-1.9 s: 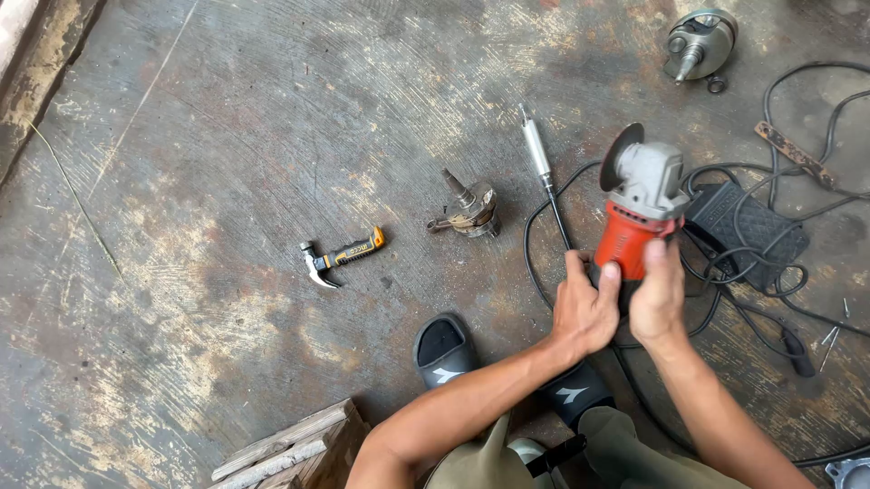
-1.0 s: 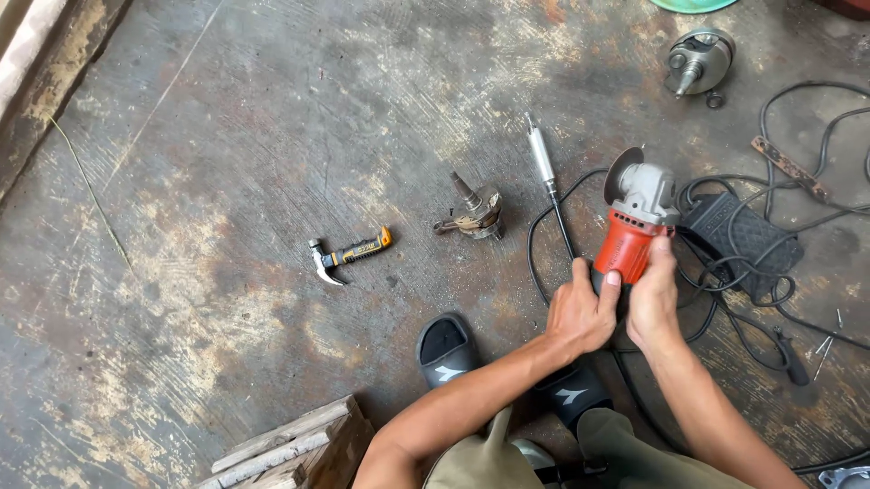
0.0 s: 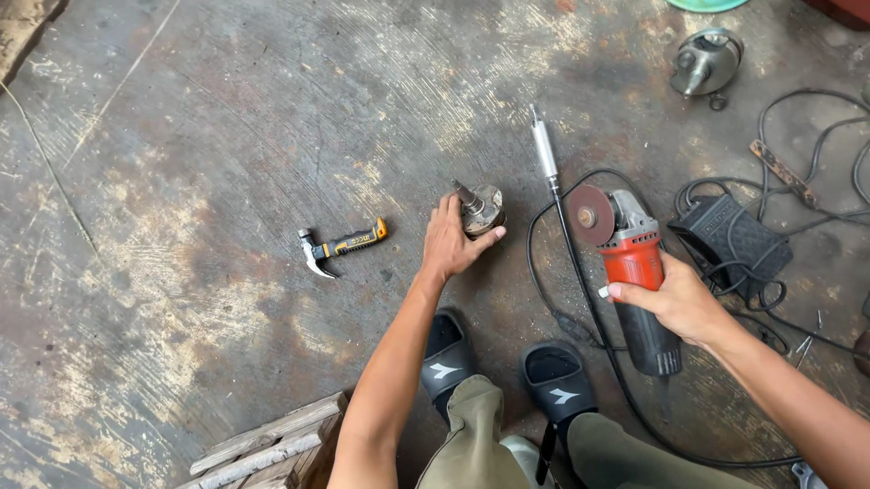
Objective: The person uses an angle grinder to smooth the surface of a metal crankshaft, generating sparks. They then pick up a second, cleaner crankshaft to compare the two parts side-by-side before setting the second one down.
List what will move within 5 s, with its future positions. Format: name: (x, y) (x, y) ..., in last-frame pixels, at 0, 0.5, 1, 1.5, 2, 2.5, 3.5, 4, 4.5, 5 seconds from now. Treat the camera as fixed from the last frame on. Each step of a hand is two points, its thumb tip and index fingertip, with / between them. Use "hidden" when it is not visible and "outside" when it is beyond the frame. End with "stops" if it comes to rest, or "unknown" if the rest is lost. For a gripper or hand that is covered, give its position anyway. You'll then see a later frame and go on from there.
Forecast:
red and grey angle grinder: (635, 272) (622, 277) (611, 274) stops
worn metal crankshaft: (481, 212) (499, 222) (495, 220) (503, 224) (508, 227) stops
left hand: (502, 231)/(464, 198) (515, 243)/(496, 211) (500, 231)/(477, 194) (507, 242)/(478, 198) (512, 248)/(487, 204) stops
right hand: (618, 295)/(618, 268) (595, 301)/(613, 268) stops

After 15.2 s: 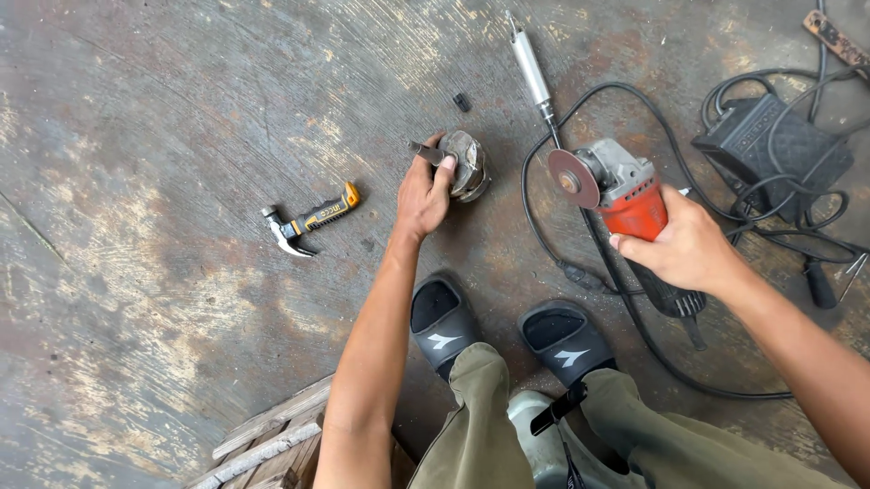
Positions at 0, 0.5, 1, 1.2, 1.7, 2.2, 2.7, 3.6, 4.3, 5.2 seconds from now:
worn metal crankshaft: (461, 166) (483, 220) (489, 228) (487, 227) (480, 236) (479, 236) (483, 242) (483, 238) (484, 238) (479, 194)
left hand: (446, 161)/(439, 137) (455, 200)/(483, 206) (460, 205)/(486, 207) (459, 207)/(488, 211) (453, 218)/(479, 233) (453, 216)/(483, 226) (453, 216)/(484, 241) (453, 219)/(488, 233) (453, 220)/(479, 230) (477, 191)/(448, 177)
right hand: (623, 245)/(636, 211) (641, 245)/(648, 210) (637, 244)/(643, 211) (634, 241)/(646, 202) (612, 235)/(651, 177) (612, 236)/(652, 177) (621, 232)/(658, 178) (620, 231)/(658, 178) (622, 233)/(660, 178) (612, 257)/(624, 196)

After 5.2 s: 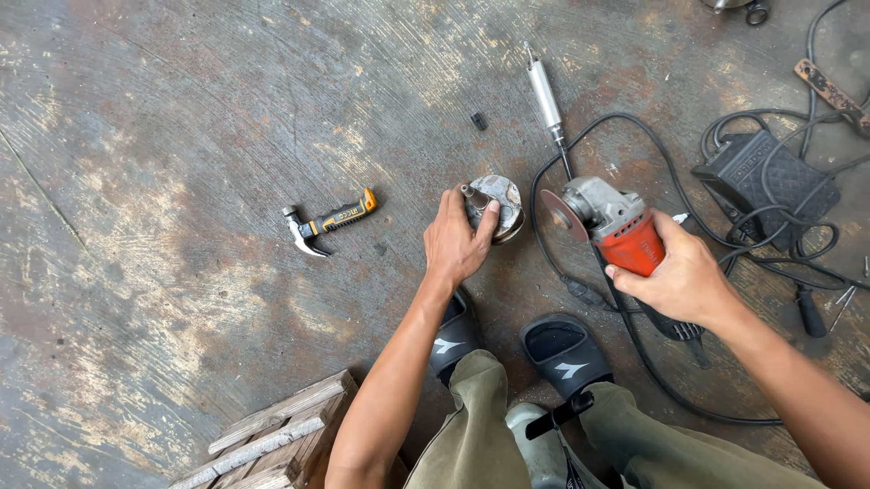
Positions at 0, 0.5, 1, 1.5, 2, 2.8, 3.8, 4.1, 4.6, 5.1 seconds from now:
red and grey angle grinder: (633, 250) (619, 249) (615, 246) (616, 246) (616, 246) (611, 244) (613, 243) (614, 243) (614, 241) (630, 240)
worn metal crankshaft: (493, 208) (495, 219) (497, 211) (498, 203) (497, 201) (499, 200) (500, 199) (500, 200) (506, 194) (506, 187)
left hand: (493, 205)/(464, 189) (490, 196)/(478, 218) (496, 205)/(471, 194) (506, 211)/(475, 176) (504, 210)/(474, 175) (506, 210)/(476, 174) (507, 209)/(477, 173) (507, 208)/(478, 172) (503, 206)/(482, 159) (502, 196)/(488, 165)
right hand: (619, 278)/(634, 220) (596, 282)/(613, 223) (596, 277)/(613, 220) (595, 278)/(616, 220) (596, 278)/(615, 221) (593, 276)/(612, 219) (595, 274)/(614, 219) (596, 275)/(614, 217) (595, 274)/(613, 220) (606, 268)/(629, 216)

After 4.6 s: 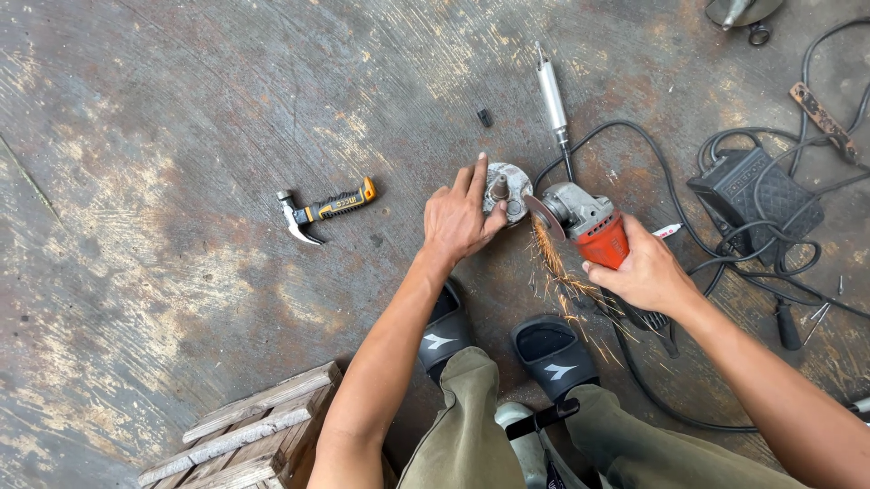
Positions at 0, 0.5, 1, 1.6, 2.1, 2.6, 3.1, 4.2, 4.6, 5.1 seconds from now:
worn metal crankshaft: (504, 193) (504, 186) (502, 210) stops
left hand: (501, 205)/(482, 157) (500, 194)/(487, 164) (492, 206)/(481, 196) (497, 224)/(483, 195) (498, 228)/(485, 190) stops

